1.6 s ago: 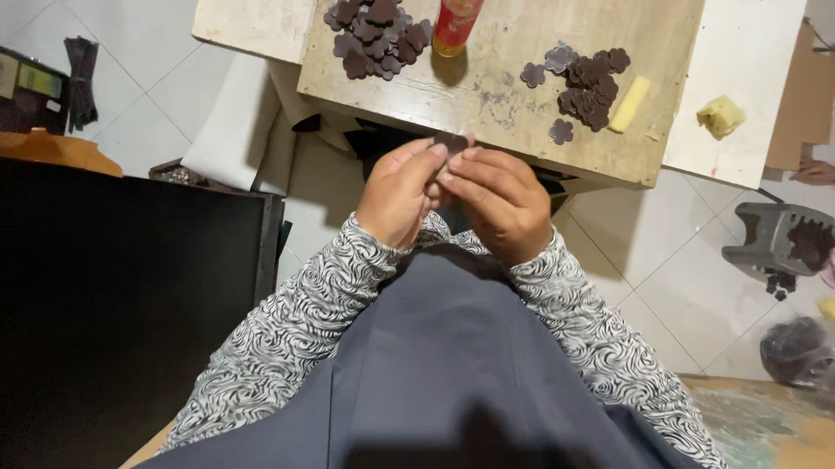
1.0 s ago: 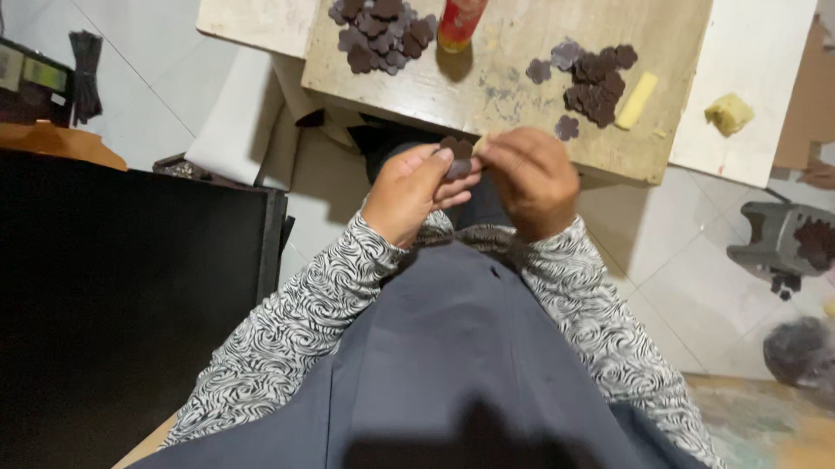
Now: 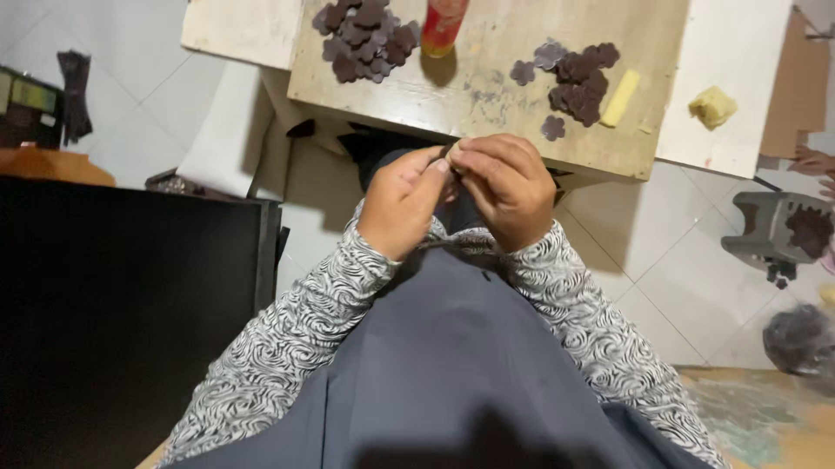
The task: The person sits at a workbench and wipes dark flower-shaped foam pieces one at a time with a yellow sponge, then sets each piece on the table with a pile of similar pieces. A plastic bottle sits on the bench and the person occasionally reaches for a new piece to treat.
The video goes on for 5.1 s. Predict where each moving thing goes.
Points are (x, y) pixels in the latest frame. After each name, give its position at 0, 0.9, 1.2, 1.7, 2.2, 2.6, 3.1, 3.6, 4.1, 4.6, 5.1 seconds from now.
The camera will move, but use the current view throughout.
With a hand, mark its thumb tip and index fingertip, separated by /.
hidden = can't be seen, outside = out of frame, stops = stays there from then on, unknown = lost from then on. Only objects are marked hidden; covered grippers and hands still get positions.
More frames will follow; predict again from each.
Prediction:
dark flower-shaped foam piece: (446, 162) (445, 159) (448, 161) (450, 159) (452, 157) (450, 168) (447, 163) (445, 174) (446, 162) (475, 182) (456, 169)
small folded yellow sponge: (454, 152) (463, 152) (457, 147) (468, 159) (469, 146) (464, 150) (493, 133) (448, 161) (470, 144) (438, 128) (464, 118)
left hand: (443, 164)/(463, 153) (427, 162)/(449, 157) (439, 160)/(459, 150) (450, 178)/(448, 166) (449, 168)/(463, 152) (448, 174)/(464, 161) (441, 176)/(459, 157) (442, 178)/(463, 161) (435, 173)/(454, 152) (461, 187)/(483, 172) (537, 311)/(581, 303)
right hand: (465, 164)/(466, 151) (468, 163)/(468, 150) (465, 161)/(465, 145) (474, 167)/(472, 149) (488, 158)/(482, 136) (474, 158)/(470, 142) (501, 144)/(505, 115) (461, 174)/(456, 154) (478, 157)/(472, 137) (450, 169)/(438, 132) (388, 111)/(377, 97)

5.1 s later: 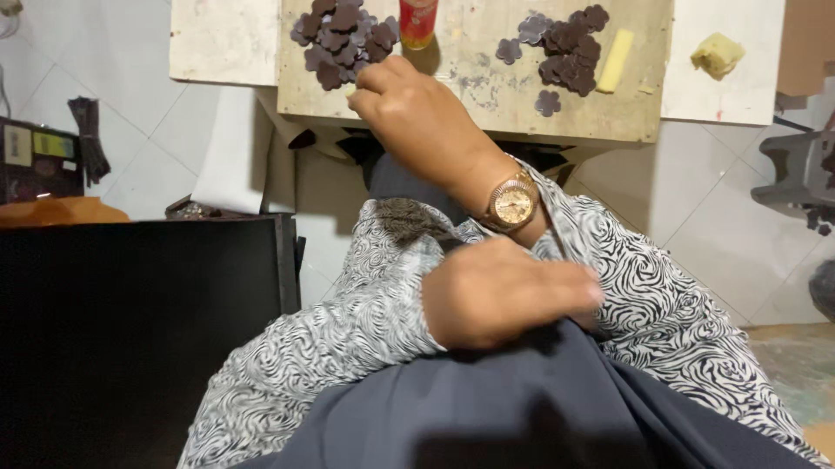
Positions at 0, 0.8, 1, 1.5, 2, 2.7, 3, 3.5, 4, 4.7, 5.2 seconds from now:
dark flower-shaped foam piece: (448, 162) (413, 145) (419, 152) (432, 167) (421, 143) (429, 157) (421, 147) (431, 149) (410, 141) (421, 150) (426, 153)
small folded yellow sponge: (451, 110) (504, 79) (480, 100) (425, 151) (450, 137) (450, 129) (436, 151) (457, 121) (430, 140) (453, 149) (459, 137)
left hand: (545, 296)/(588, 283) (402, 160)/(415, 123) (426, 173)/(438, 136) (425, 172)/(441, 139) (410, 159)/(427, 131) (410, 166)/(432, 147) (410, 157)/(429, 136) (418, 160)/(435, 137) (418, 154)/(429, 126) (419, 161)/(436, 147) (431, 165)/(438, 148)
right hand: (375, 114)/(362, 101) (501, 103)/(505, 68) (434, 170)/(423, 157) (439, 159)/(429, 139) (462, 150)/(458, 127) (465, 136)/(459, 112) (452, 154)/(445, 134) (474, 128)/(467, 106) (448, 169)/(432, 117) (458, 158)/(445, 132) (459, 149)/(454, 127)

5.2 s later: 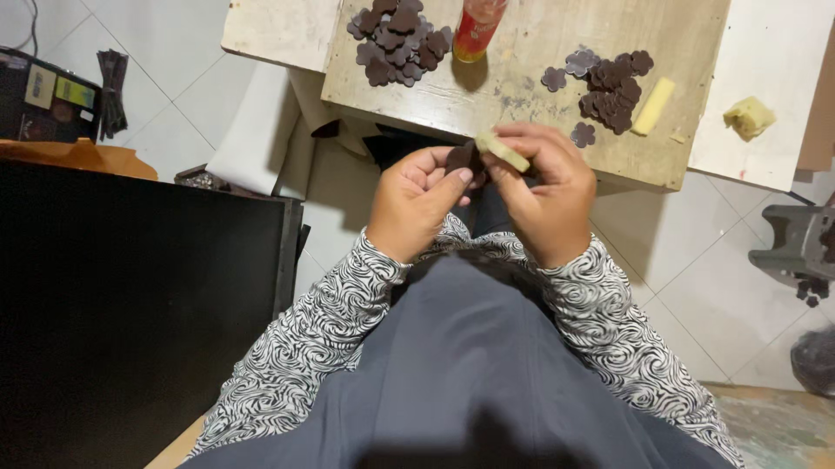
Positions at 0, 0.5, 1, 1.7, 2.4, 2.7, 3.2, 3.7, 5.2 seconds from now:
small folded yellow sponge: (502, 151) (500, 158) (470, 180) (487, 174) (497, 164) (479, 175) (482, 173) (482, 174) (489, 166)
left hand: (466, 173)/(474, 159) (455, 179)/(467, 159) (444, 167)/(471, 161) (436, 164)/(458, 160) (440, 172)/(462, 154) (434, 166)/(460, 147) (447, 180)/(434, 125) (454, 184)/(464, 158) (435, 170)/(438, 132)
right hand: (499, 163)/(499, 141) (509, 161)/(493, 135) (486, 185)/(469, 164) (485, 178)/(482, 160) (496, 165)/(488, 140) (476, 185)/(468, 164) (492, 189)/(483, 166) (484, 191)/(471, 159) (485, 179)/(481, 154)

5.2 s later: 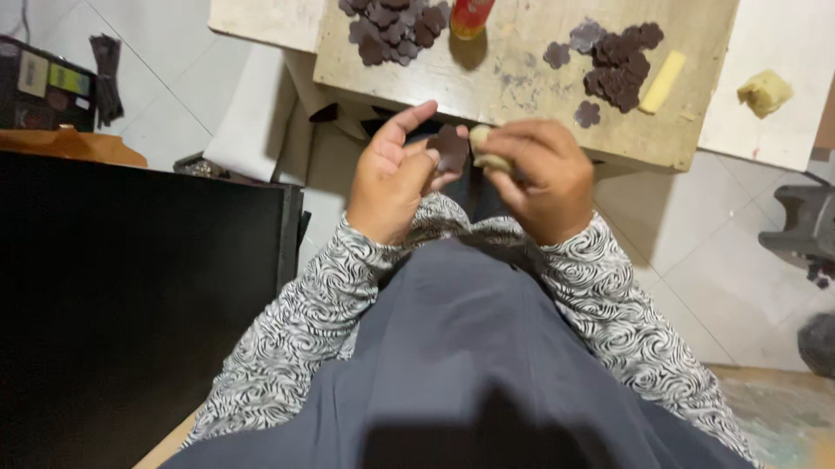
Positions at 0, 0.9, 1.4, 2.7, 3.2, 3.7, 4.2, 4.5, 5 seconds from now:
small folded yellow sponge: (487, 149) (516, 181) (512, 131) outside outside outside hidden hidden hidden
plastic bottle with red label: (472, 13) (472, 13) (472, 13) outside outside outside outside outside outside
left hand: (431, 154)/(435, 114) (446, 56)/(419, 22) (485, 140)/(487, 139) (460, 134)/(475, 142) (463, 132)/(479, 142) (458, 123)/(480, 136) (464, 123)/(484, 137) (469, 125)/(487, 139) (471, 125)/(495, 141)
right hand: (483, 163)/(478, 137) (515, 178)/(512, 166) (534, 134)/(524, 113) outside outside outside outside outside outside

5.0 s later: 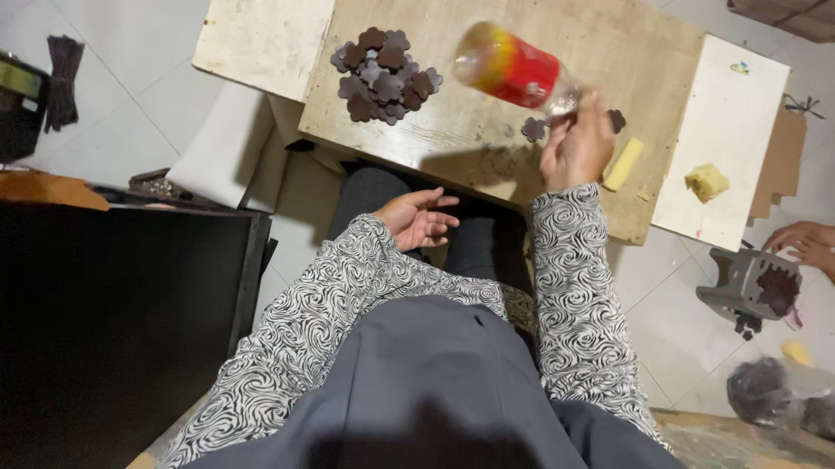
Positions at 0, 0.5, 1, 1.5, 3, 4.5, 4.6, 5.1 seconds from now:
dark flower-shaped foam piece: (534, 129) hidden hidden hidden (534, 133) hidden (467, 217) (471, 208)
small folded yellow sponge: hidden hidden hidden (569, 1) (509, 233) (453, 213) (473, 205) (509, 203)
plastic bottle with red label: (514, 70) (484, 31) (476, 35) (467, 57) stops
left hand: (450, 181)/(471, 196) (455, 179)/(476, 199) (455, 178)/(475, 197) (451, 178)/(471, 194) (538, 128)/(525, 118) (462, 213)/(484, 190) (455, 213)/(476, 193) (458, 209)/(477, 193)
right hand: (607, 68)/(590, 66) outside outside outside (511, 219)/(502, 209) (478, 219)/(467, 206) (493, 209)/(480, 193) (517, 209)/(514, 197)

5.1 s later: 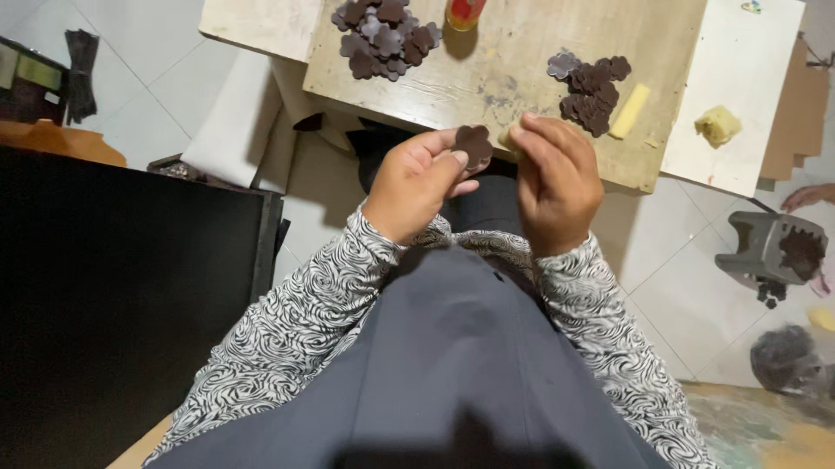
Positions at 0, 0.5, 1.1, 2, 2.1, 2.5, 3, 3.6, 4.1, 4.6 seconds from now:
dark flower-shaped foam piece: (472, 147) (474, 137) (466, 145) (464, 153) (465, 157) (459, 144) (462, 140) (463, 163) stops
small folded yellow sponge: (510, 139) (505, 143) (499, 148) (478, 146) (500, 141) (487, 153) (468, 157) (470, 163) (471, 168) (488, 139)
left hand: (461, 157)/(480, 142) (460, 149)/(479, 139) (452, 156)/(471, 145) (454, 162)/(475, 148) (452, 161)/(470, 147) (449, 157)/(469, 147) (454, 156)/(473, 150) (457, 171)/(479, 154) (458, 168)/(449, 144) (461, 165)/(480, 153)
right hand: (519, 147)/(514, 131) (487, 170)/(484, 165) (503, 155)/(498, 150) (493, 153)/(492, 142) (500, 150)/(500, 137) (494, 162)/(492, 155) (484, 169)/(474, 159) (490, 156)/(486, 140) (479, 175)/(474, 165) (503, 159)/(499, 139)

